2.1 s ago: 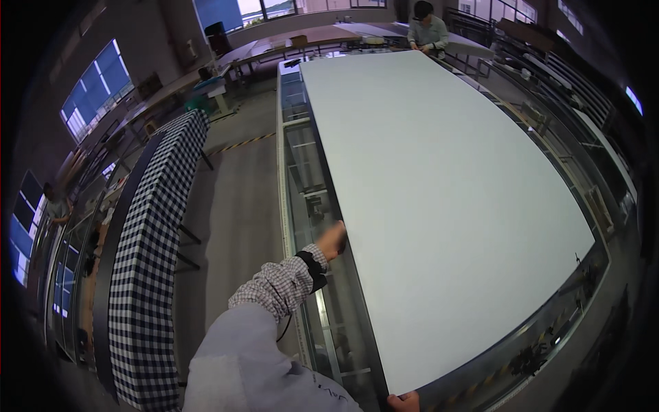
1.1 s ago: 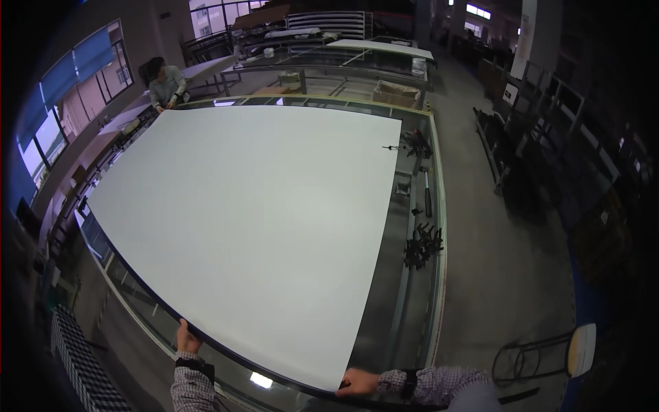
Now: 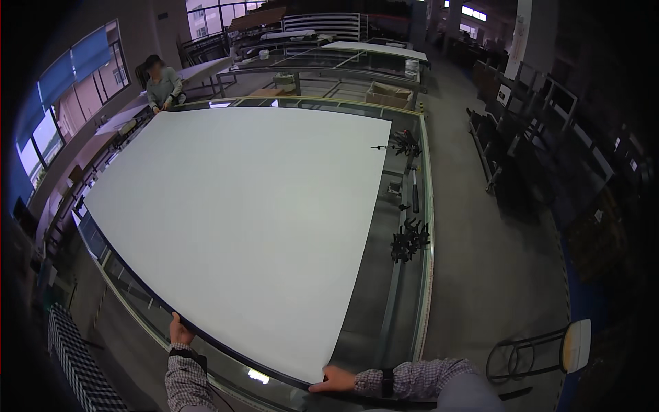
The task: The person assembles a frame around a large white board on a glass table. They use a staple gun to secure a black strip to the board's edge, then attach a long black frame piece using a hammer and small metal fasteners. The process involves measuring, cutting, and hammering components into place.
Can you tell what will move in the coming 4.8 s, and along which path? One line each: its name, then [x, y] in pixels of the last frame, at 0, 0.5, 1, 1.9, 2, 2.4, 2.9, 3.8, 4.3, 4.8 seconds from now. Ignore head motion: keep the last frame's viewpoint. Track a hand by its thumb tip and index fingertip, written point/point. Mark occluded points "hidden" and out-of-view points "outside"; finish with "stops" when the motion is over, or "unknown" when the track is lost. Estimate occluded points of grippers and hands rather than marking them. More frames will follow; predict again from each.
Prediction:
large white sheet: [257, 216] [261, 217] [241, 226] [225, 231] [249, 217] [230, 226] [216, 232] [230, 198] stops
long black frame strip: [201, 336] [213, 342] [225, 337] [222, 348] [238, 333] [229, 330] [232, 347] [285, 365] [306, 374] [301, 384]
left hand: [172, 309]/[187, 306] [197, 323]/[209, 321] [216, 323]/[217, 322] [200, 331]/[206, 330] [212, 323]/[219, 323] [223, 343]/[231, 343] [277, 349]/[280, 352] [326, 375]/[306, 371] [365, 379]/[345, 376] [372, 393]/[352, 392]
right hand: [310, 387]/[311, 381] [299, 372]/[293, 370] [308, 367]/[307, 368] [306, 376]/[304, 376] [313, 368]/[309, 368] [301, 377]/[307, 380] [321, 367]/[325, 364] [518, 377]/[518, 379] [547, 380]/[547, 382] [567, 312]/[568, 314]

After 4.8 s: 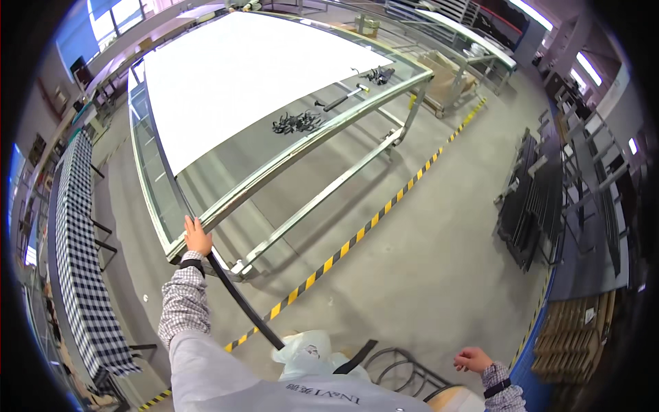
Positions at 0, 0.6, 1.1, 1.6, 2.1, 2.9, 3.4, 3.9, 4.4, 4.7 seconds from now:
long black frame strip: [173, 185] [174, 153] stops
long black frame strip: hidden [354, 36] [354, 36] [354, 36] [360, 39] [367, 39] [365, 34] [365, 38] [373, 34] [373, 33]
left hand: [208, 234]/[195, 218] [289, 137]/[284, 133] [355, 80]/[350, 77] [366, 77]/[361, 76] [369, 64]/[361, 58] [369, 63]/[360, 58] [389, 69]/[384, 66] [388, 70]/[384, 71] [391, 63]/[388, 66] [390, 63]/[389, 66]
right hand: [456, 356]/[456, 360] [496, 251]/[497, 255] [479, 151]/[480, 154] [398, 68]/[399, 70] [374, 65]/[375, 64] [383, 68]/[385, 67] [381, 68]/[382, 66] [379, 67]/[384, 71] [379, 58]/[383, 61] [380, 56]/[383, 59]

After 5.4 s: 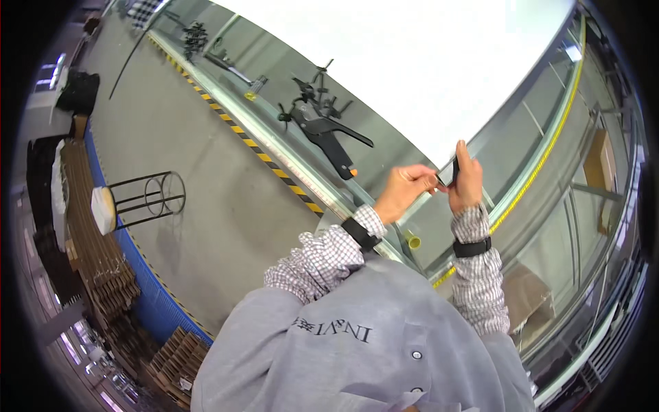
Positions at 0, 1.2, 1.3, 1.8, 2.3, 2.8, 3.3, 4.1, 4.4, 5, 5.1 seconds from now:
large white sheet: [432, 57] [410, 70] [411, 73] [431, 58] [440, 71] [441, 66] [429, 43] [422, 82] stops
long black frame strip: [525, 88] [509, 104] [509, 107] [528, 92] [532, 104] [533, 97] [532, 82] [514, 110] stops
left hand: [435, 179]/[438, 179] [435, 177]/[435, 179] [435, 178]/[435, 182] [441, 182]/[445, 186] [455, 186]/[454, 189] [453, 189]/[457, 192] [447, 187]/[447, 194] [437, 192]/[440, 199] [435, 195]/[432, 206] [432, 196]/[428, 209] [430, 197]/[428, 209]
right hand: [463, 141]/[452, 150] [459, 137]/[452, 157] [459, 138]/[452, 157] [475, 143]/[458, 150] [483, 147]/[465, 157] [493, 145]/[469, 149] [479, 150]/[460, 148] [470, 155]/[452, 168] [466, 154]/[449, 170] [463, 156]/[446, 177] [464, 157]/[446, 175]

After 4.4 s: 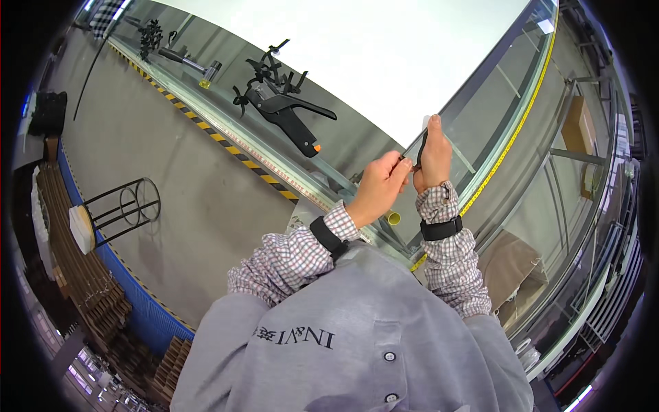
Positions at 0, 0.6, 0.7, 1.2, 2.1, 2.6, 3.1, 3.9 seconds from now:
large white sheet: [381, 46] [383, 50] [385, 48] [377, 44] outside outside [382, 34] [457, 59]
long black frame strip: [486, 68] [483, 70] [484, 69] [483, 69] [505, 44] [508, 31] [480, 59] [531, 50]
hammer with yellow tip: [188, 62] [188, 62] [188, 62] [188, 62] [188, 62] [188, 62] [138, 99] [478, 136]
left hand: [408, 163]/[406, 175] [404, 164]/[401, 179] [402, 165]/[401, 179] [408, 170]/[406, 172] [345, 87]/[346, 76] [196, 76]/[205, 53] [141, 102]/[143, 93] [395, 160]/[385, 147]
right hand: [438, 118]/[421, 135] [435, 120]/[418, 143] [436, 120]/[418, 141] [439, 120]/[417, 130] [440, 129]/[423, 129] [458, 115]/[441, 114] [409, 120]/[415, 148] [474, 153]/[471, 161]

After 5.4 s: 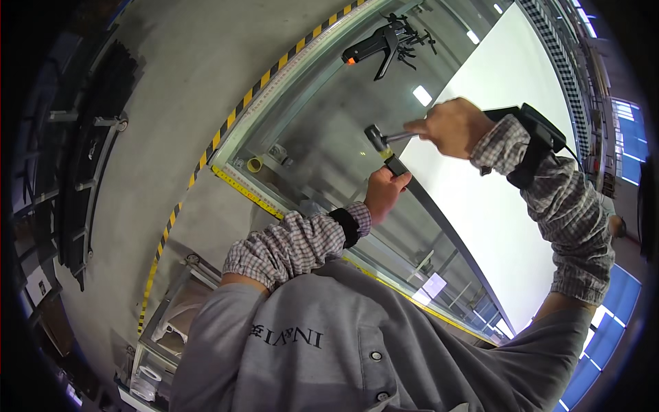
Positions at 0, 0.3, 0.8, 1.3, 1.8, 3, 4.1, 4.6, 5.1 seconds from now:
large white sheet: [494, 185] [494, 185] [494, 185] [494, 185] [494, 185] [494, 185] [532, 110] [542, 104] [543, 114]
long black frame strip: [537, 34] [537, 34] [537, 34] [537, 34] [537, 34] [537, 34] [539, 46] [544, 40] [547, 44]
long black frame strip: [458, 245] [459, 247] [461, 245] [467, 245] [487, 270] [490, 308] stops
hammer with yellow tip: [432, 129] [428, 111] [431, 130] [473, 163] [387, 218] hidden hidden hidden hidden
left hand: [409, 175]/[409, 177] [412, 175]/[412, 178] [412, 171]/[410, 177] [375, 144]/[386, 153] [380, 146]/[385, 156] outside [513, 19]/[515, 19] [517, 12]/[515, 13] [511, 11]/[508, 12]
right hand: [428, 131]/[413, 121] [427, 122]/[412, 114] [432, 128]/[417, 119] [434, 163]/[429, 148] [376, 202]/[393, 201] [423, 49]/[421, 57] outside/[500, 0] [515, 12]/[511, 8] [509, 14]/[504, 11]

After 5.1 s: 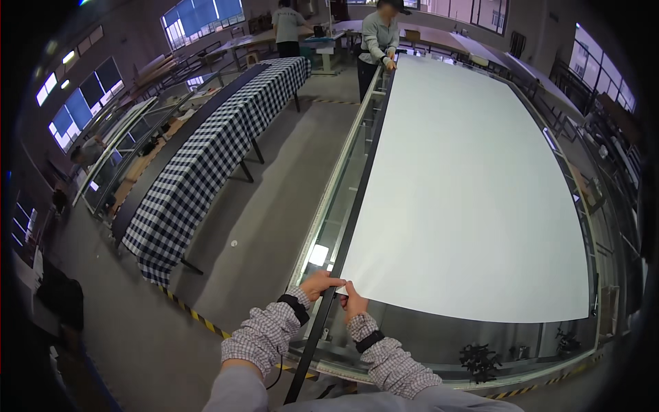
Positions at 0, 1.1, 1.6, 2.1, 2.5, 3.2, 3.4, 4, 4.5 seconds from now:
large white sheet: [468, 191] [469, 188] [457, 197] [472, 195] [475, 191] [459, 213] [462, 223] [467, 206] [471, 191]
long black frame strip: [360, 196] [359, 194] [359, 208] [363, 196] [370, 176] [367, 191] [372, 202] [373, 178] [372, 162]
left hand: [345, 280]/[341, 279] [351, 274]/[342, 271] [353, 269]/[344, 270] [355, 268]/[339, 261] [361, 272]/[345, 264] [358, 270]/[348, 265] [358, 278]/[351, 274] [359, 292]/[354, 290] [358, 291]/[351, 288]
right hand: [350, 280]/[346, 286] [352, 273]/[352, 276] [358, 271]/[359, 274] [360, 267]/[362, 267] [363, 269]/[366, 268] [364, 269]/[367, 269] [365, 277]/[366, 279] [365, 286]/[363, 289] [361, 288]/[361, 290]

